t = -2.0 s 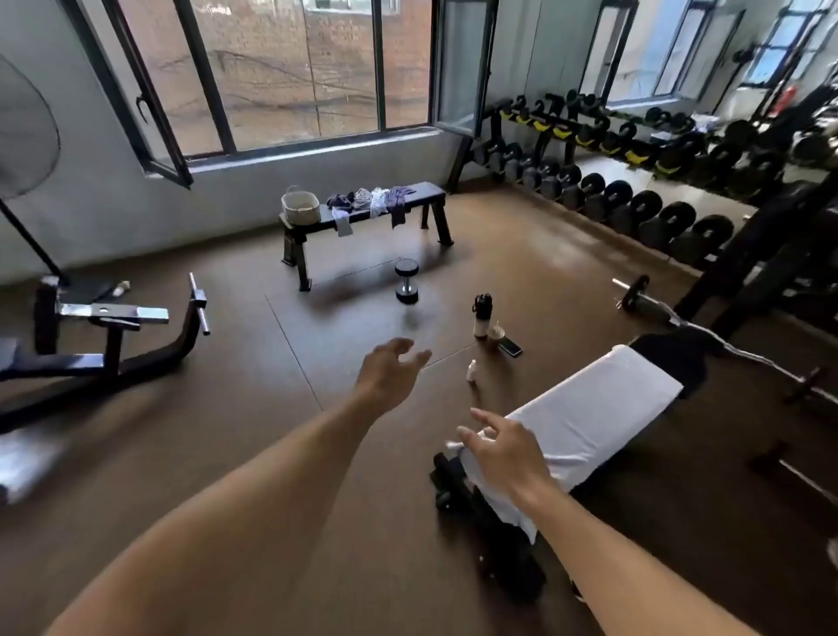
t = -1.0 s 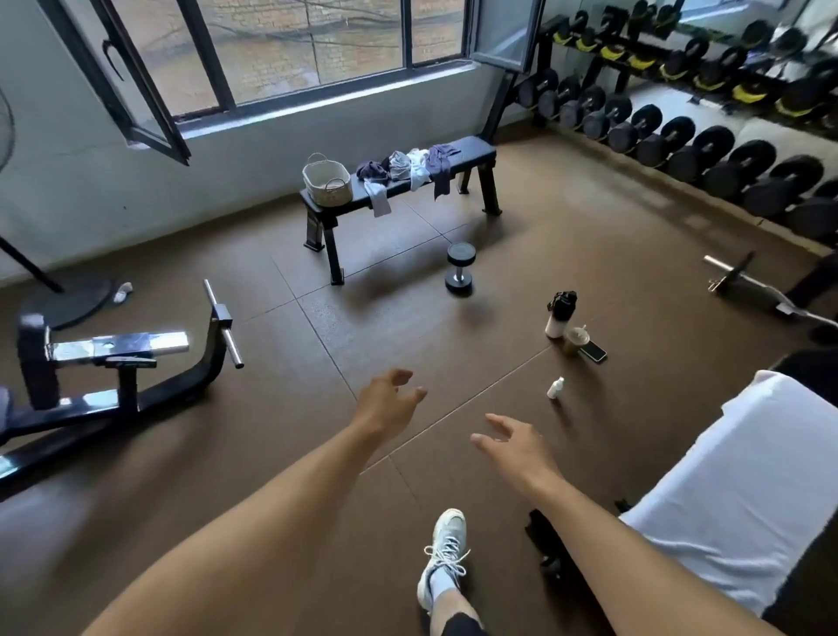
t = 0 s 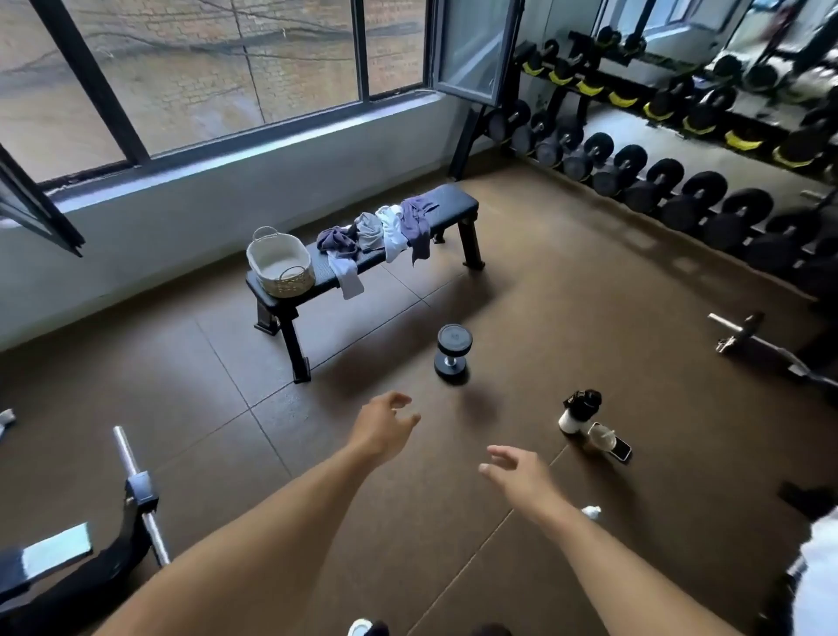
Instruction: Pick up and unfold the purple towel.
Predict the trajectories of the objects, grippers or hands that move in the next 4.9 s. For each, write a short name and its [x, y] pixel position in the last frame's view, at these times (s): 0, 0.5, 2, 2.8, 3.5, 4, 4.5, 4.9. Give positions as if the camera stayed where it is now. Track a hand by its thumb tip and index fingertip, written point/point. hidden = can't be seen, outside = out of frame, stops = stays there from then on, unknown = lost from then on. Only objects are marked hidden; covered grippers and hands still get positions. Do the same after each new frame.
dark purple towel: [338, 241] [338, 241] [338, 241] [338, 241] [338, 241] [341, 247] [353, 203] [358, 236]
left hand: [418, 412]/[410, 401] [456, 307]/[453, 302] [393, 157]/[389, 159] [336, 211]/[324, 213] [327, 240]/[320, 242] [330, 244]/[325, 240] [339, 233]/[329, 233] [341, 233]/[342, 237]
right hand: [479, 471]/[487, 453] [505, 371]/[510, 363] [433, 155]/[431, 157] [345, 186]/[341, 187] [338, 233]/[331, 239] [343, 240]/[334, 235] [355, 184]/[358, 188] [349, 204]/[357, 210]

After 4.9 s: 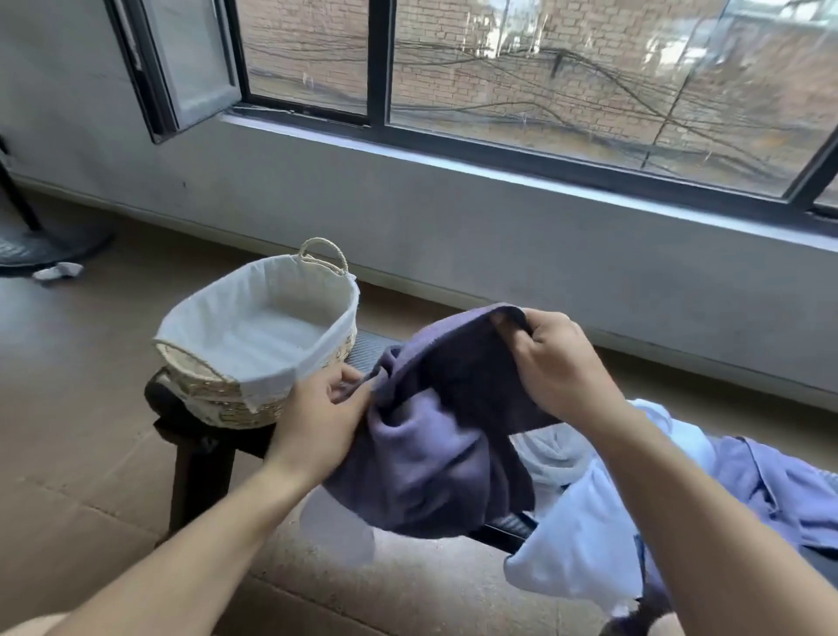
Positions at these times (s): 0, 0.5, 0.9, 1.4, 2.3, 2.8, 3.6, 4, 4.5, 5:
dark purple towel: [439, 426] [403, 446] [432, 387] [421, 392] [400, 413] [411, 419] [421, 422] [384, 400] [379, 430] [380, 422]
left hand: [386, 373]/[381, 385] [387, 336]/[392, 368] [416, 390]/[410, 391] [392, 353]/[376, 344] [395, 354]/[406, 359] [400, 366]/[427, 367] [409, 375]/[435, 377] [325, 326]/[349, 336] [284, 307]/[306, 326] [299, 312]/[317, 323]
right hand: [498, 311]/[512, 349] [408, 393]/[416, 347] [451, 335]/[442, 340] [470, 337]/[494, 317] [439, 388]/[409, 362] [412, 362]/[416, 368] [414, 360]/[418, 362] [402, 417]/[461, 397] [492, 389]/[517, 395] [498, 430]/[528, 413]

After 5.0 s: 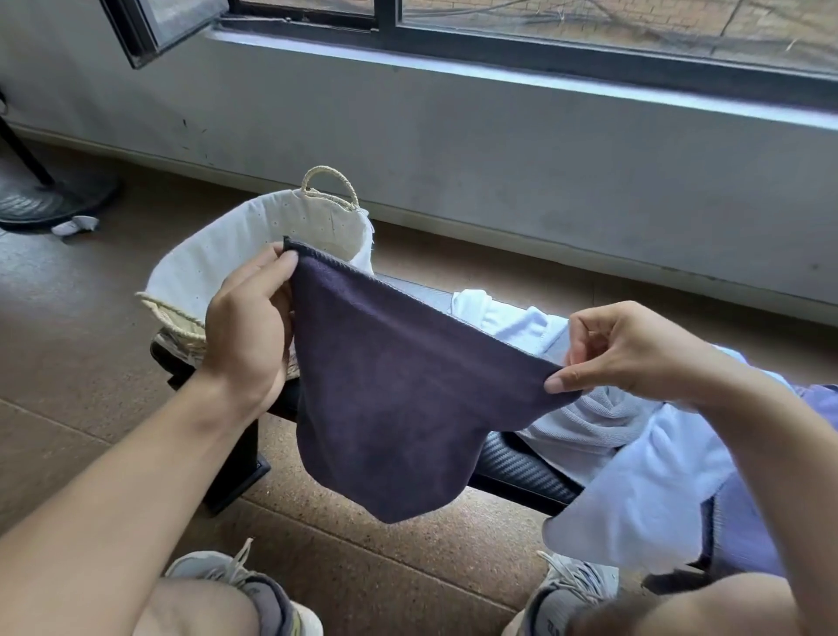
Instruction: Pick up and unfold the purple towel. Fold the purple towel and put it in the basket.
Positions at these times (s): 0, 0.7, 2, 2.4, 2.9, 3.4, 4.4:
dark purple towel: [399, 387] [430, 400] [419, 425] [437, 441] [436, 448] [433, 412] [515, 412]
left hand: [294, 255]/[313, 267] [318, 272]/[347, 270] [391, 305]/[409, 316] [426, 335]/[431, 343] [442, 337]/[423, 346] [398, 299]/[396, 314] [468, 460]/[477, 425]
right hand: [544, 392]/[583, 370] [573, 407]/[618, 372] [488, 430]/[459, 387] [448, 345]/[455, 346] [440, 370]/[463, 359] [516, 378]/[551, 368] [510, 302]/[511, 310]

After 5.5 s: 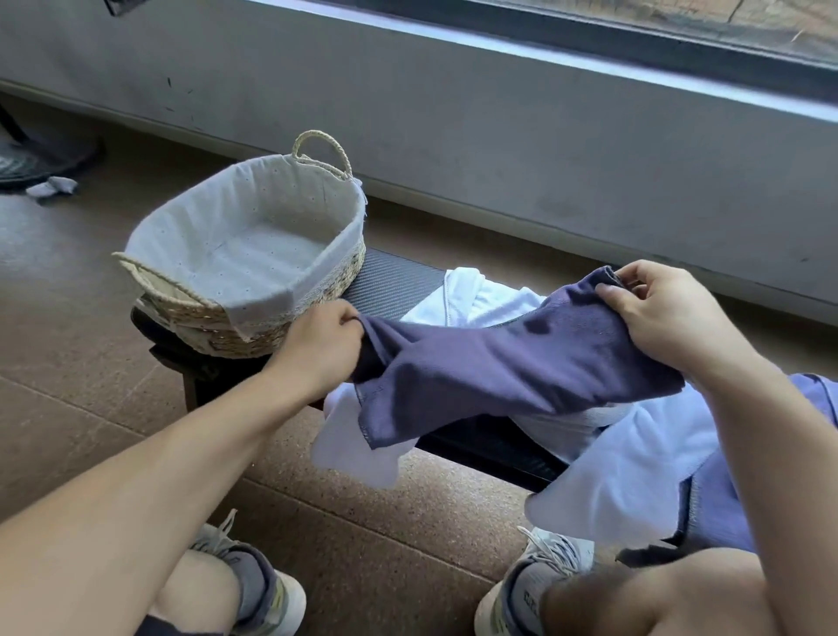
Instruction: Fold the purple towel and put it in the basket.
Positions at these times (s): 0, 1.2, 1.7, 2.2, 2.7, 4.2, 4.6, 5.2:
dark purple towel: [511, 367] [534, 329] [493, 393] [506, 347] [516, 372] [451, 410] [460, 411] [459, 410]
left hand: [351, 324]/[365, 336] [380, 329]/[364, 299] [448, 423]/[455, 387] [399, 307]/[395, 338] [389, 341]/[390, 333] [420, 351]/[414, 328] [410, 390]/[431, 351] [414, 340]/[415, 356]
right hand: [598, 284]/[602, 295] [631, 214]/[630, 214] [590, 230]/[586, 235] [611, 260]/[605, 279] [624, 269]/[613, 291] [428, 389]/[450, 369] [437, 373]/[434, 335] [440, 375]/[446, 355]

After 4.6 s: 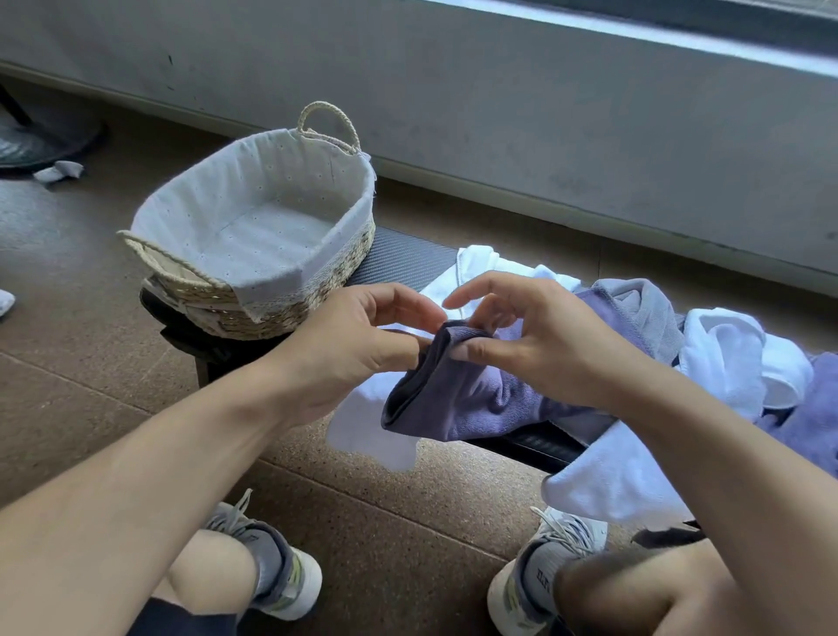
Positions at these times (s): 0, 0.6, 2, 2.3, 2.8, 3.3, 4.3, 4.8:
dark purple towel: [478, 391] [476, 390] [496, 361] [482, 351] [495, 325] [487, 346] [464, 393] [461, 371]
left hand: [425, 369]/[447, 328] [428, 319]/[430, 335] [389, 281]/[381, 305] [372, 248]/[375, 282] [362, 263]/[379, 292] [365, 249]/[374, 283] [441, 262]/[434, 304] [457, 342]/[451, 294]
right hand: [453, 352]/[449, 313] [456, 354]/[462, 334] [576, 311]/[575, 293] [579, 301]/[585, 298] [622, 234]/[620, 242] [579, 249]/[591, 241] [421, 304]/[448, 245] [469, 329]/[449, 223]

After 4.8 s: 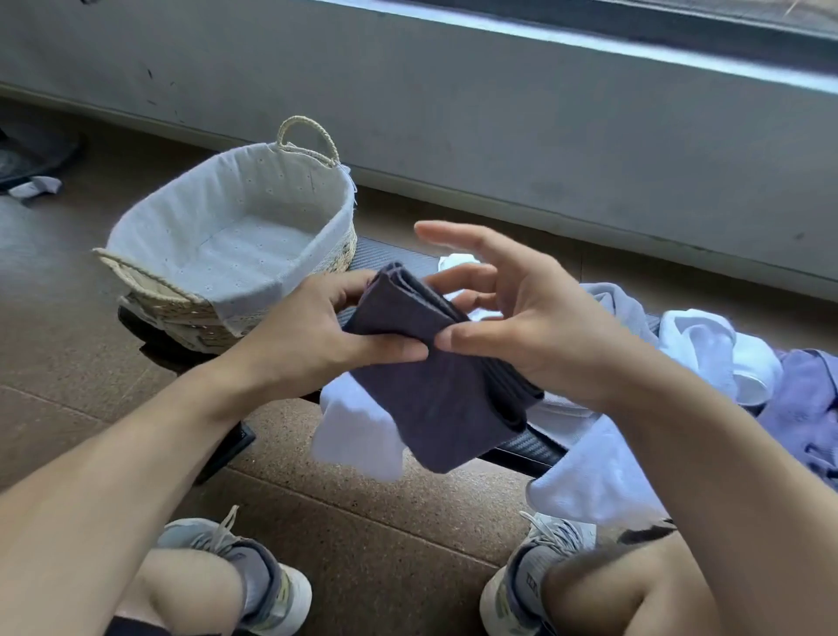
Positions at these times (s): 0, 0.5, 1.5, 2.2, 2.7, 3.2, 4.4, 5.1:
dark purple towel: [439, 380] [433, 383] [447, 350] [408, 367] [404, 370] [429, 375] [413, 349] [424, 353]
left hand: [433, 352]/[427, 304] [425, 336]/[410, 336] [474, 416]/[446, 336] [393, 308]/[377, 314] [398, 311]/[377, 301] [387, 311]/[398, 275] [401, 355]/[419, 340] [376, 337]/[364, 347]
right hand: [446, 339]/[422, 235] [461, 336]/[461, 334] [470, 337]/[472, 307] [410, 370]/[398, 354] [393, 369]/[406, 336] [424, 349]/[452, 309] [432, 376]/[414, 337] [463, 367]/[468, 362]

